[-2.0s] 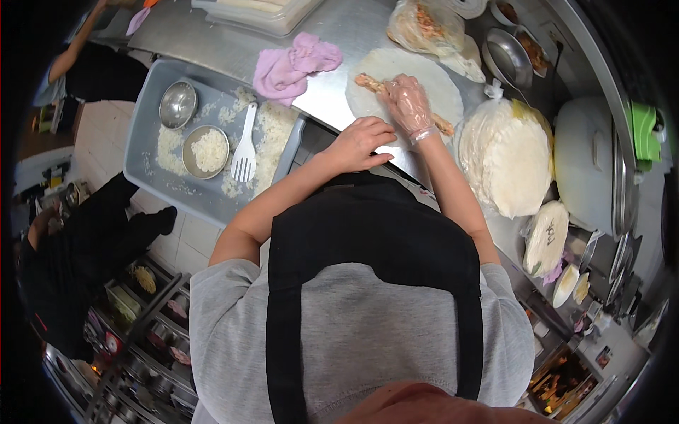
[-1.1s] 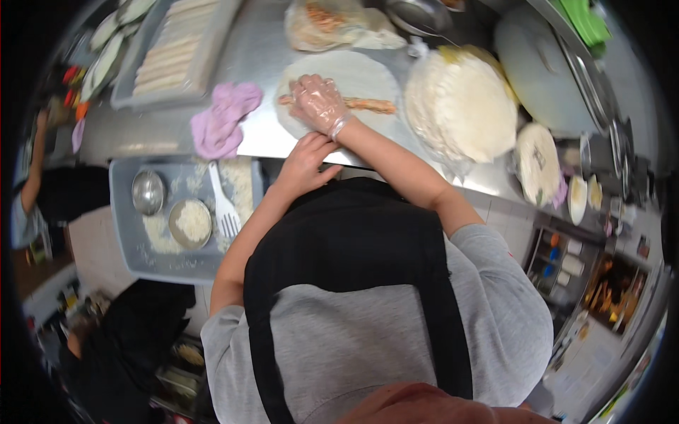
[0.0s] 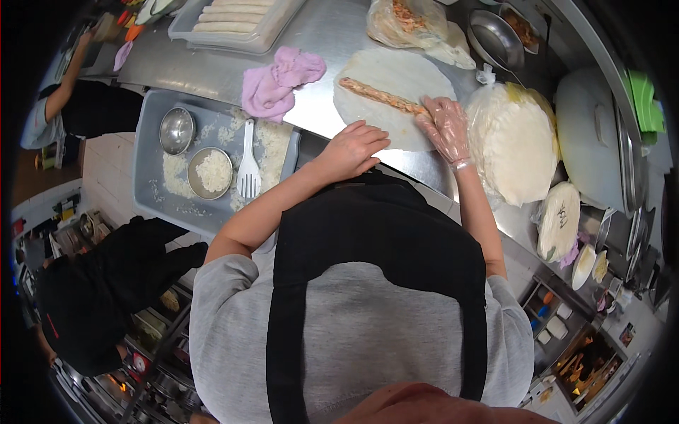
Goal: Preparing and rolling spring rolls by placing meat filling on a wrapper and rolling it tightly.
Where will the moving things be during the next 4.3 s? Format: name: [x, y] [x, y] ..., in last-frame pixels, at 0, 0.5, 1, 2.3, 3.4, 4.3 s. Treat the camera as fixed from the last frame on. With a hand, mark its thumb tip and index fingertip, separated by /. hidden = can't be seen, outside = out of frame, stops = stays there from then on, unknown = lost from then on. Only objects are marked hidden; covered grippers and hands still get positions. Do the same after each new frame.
spring roll wrapper with meat filling: [393, 99] [398, 84] [395, 76] [392, 85] [393, 87] [393, 91]
left hand: [375, 159]/[387, 141] [401, 105]/[399, 101] [389, 102]/[402, 82] [436, 127]/[438, 110] [367, 92]/[368, 75] [379, 101]/[378, 85]
right hand: [420, 119]/[424, 100] [444, 112]/[448, 92] [440, 88]/[444, 85] [411, 65]/[422, 79] [382, 50]/[394, 59] [370, 48]/[382, 61]

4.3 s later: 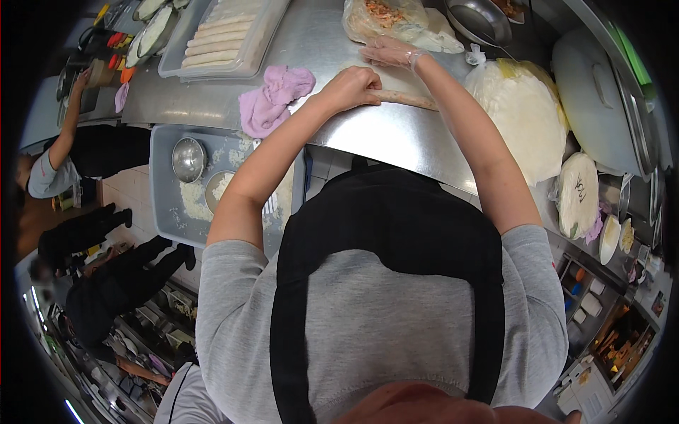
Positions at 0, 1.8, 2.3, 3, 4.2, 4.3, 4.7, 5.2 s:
left hand: [376, 103]/[373, 87] [431, 119]/[428, 101] [363, 105]/[359, 89] [359, 96]/[359, 89] [369, 107]/[385, 93] [370, 99]/[386, 85] [384, 101]/[399, 84] [394, 107]/[406, 88]
right hand: [357, 51]/[373, 61] [383, 51]/[382, 63] [392, 66]/[394, 67] [431, 104]/[431, 98] [421, 99]/[418, 95] [416, 98]/[412, 92] [415, 96]/[408, 88] [481, 20]/[491, 19]

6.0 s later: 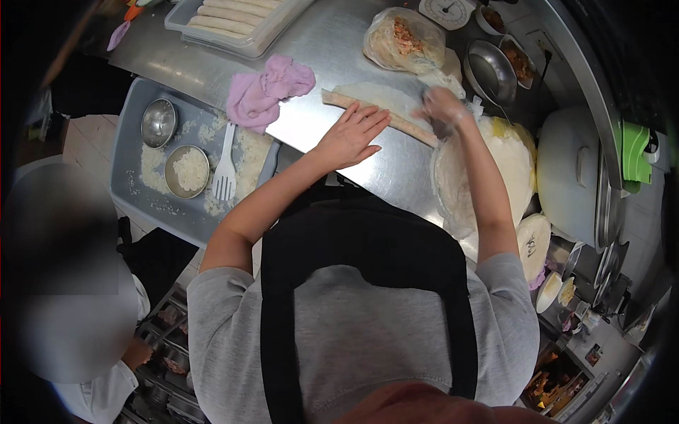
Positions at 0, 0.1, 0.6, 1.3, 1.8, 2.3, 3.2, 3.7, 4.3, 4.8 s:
right hand: [412, 118]/[429, 110] [396, 102]/[414, 95] [483, 62]/[483, 65] [365, 91]/[386, 86] [399, 103]/[418, 96] [479, 70]/[491, 70] [394, 108]/[413, 103] [425, 126]/[439, 117] [402, 96]/[424, 94] [384, 91]/[405, 84]

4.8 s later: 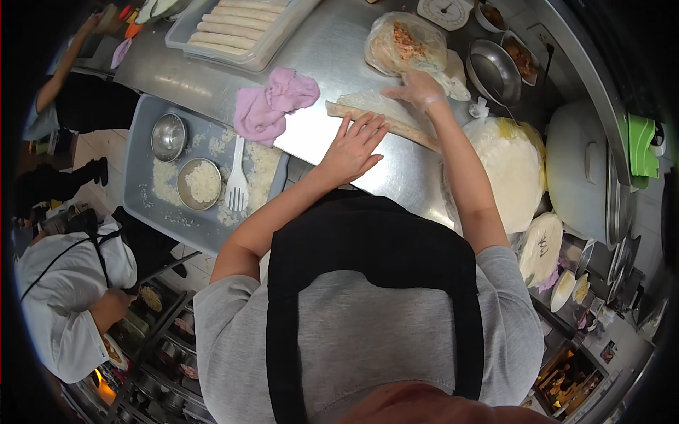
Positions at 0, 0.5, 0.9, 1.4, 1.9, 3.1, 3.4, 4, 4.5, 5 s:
spring roll wrapper with meat filling: [387, 121] [381, 117] [389, 117] [390, 109] [392, 99] [438, 94] [510, 127] [524, 145] [521, 146] [479, 165]
left hand: [379, 155]/[387, 127] [358, 117]/[367, 109] [373, 120]/[384, 113] [380, 119]/[393, 108] [386, 106]/[395, 95] [443, 112]/[447, 92] [502, 140]/[507, 138] [525, 160]/[526, 158] [523, 165]/[519, 166] [543, 160]/[545, 150]
right hand: [387, 96]/[407, 87] [408, 131]/[410, 125] [409, 124]/[407, 118] [405, 115]/[400, 109] [405, 106]/[404, 98] [463, 154]/[468, 141] [478, 171]/[498, 156] [514, 157]/[529, 146] [521, 158]/[526, 140] [467, 167]/[453, 153]

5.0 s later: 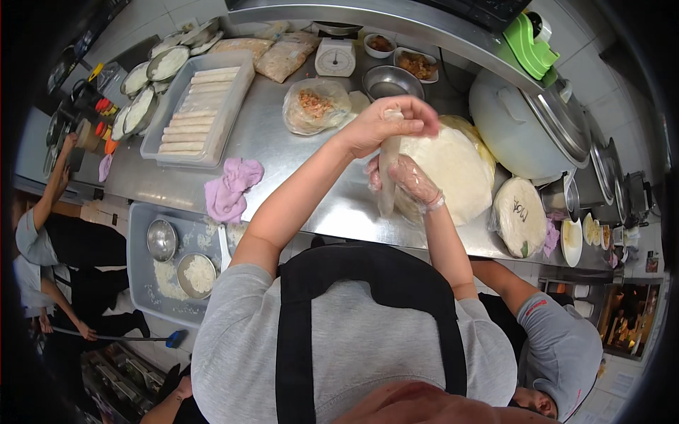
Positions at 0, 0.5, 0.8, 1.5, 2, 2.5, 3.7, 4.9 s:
spring roll wrapper with meat filling: [389, 164] [380, 131] [338, 148] [323, 148] [324, 168] [345, 136] [335, 153] [353, 145]
left hand: [428, 125]/[432, 117] [395, 136]/[386, 134] [375, 133]/[366, 133] [232, 129]/[294, 117] [359, 138]/[358, 141] [363, 137]/[364, 134] [370, 125]/[357, 124] [373, 122]/[362, 73]
right hand: [387, 174]/[373, 169] [372, 149]/[373, 124] [374, 141]/[365, 123] [374, 128]/[365, 121] [360, 130]/[354, 116] [341, 139]/[337, 117] [371, 139]/[372, 111] [345, 162]/[338, 153]

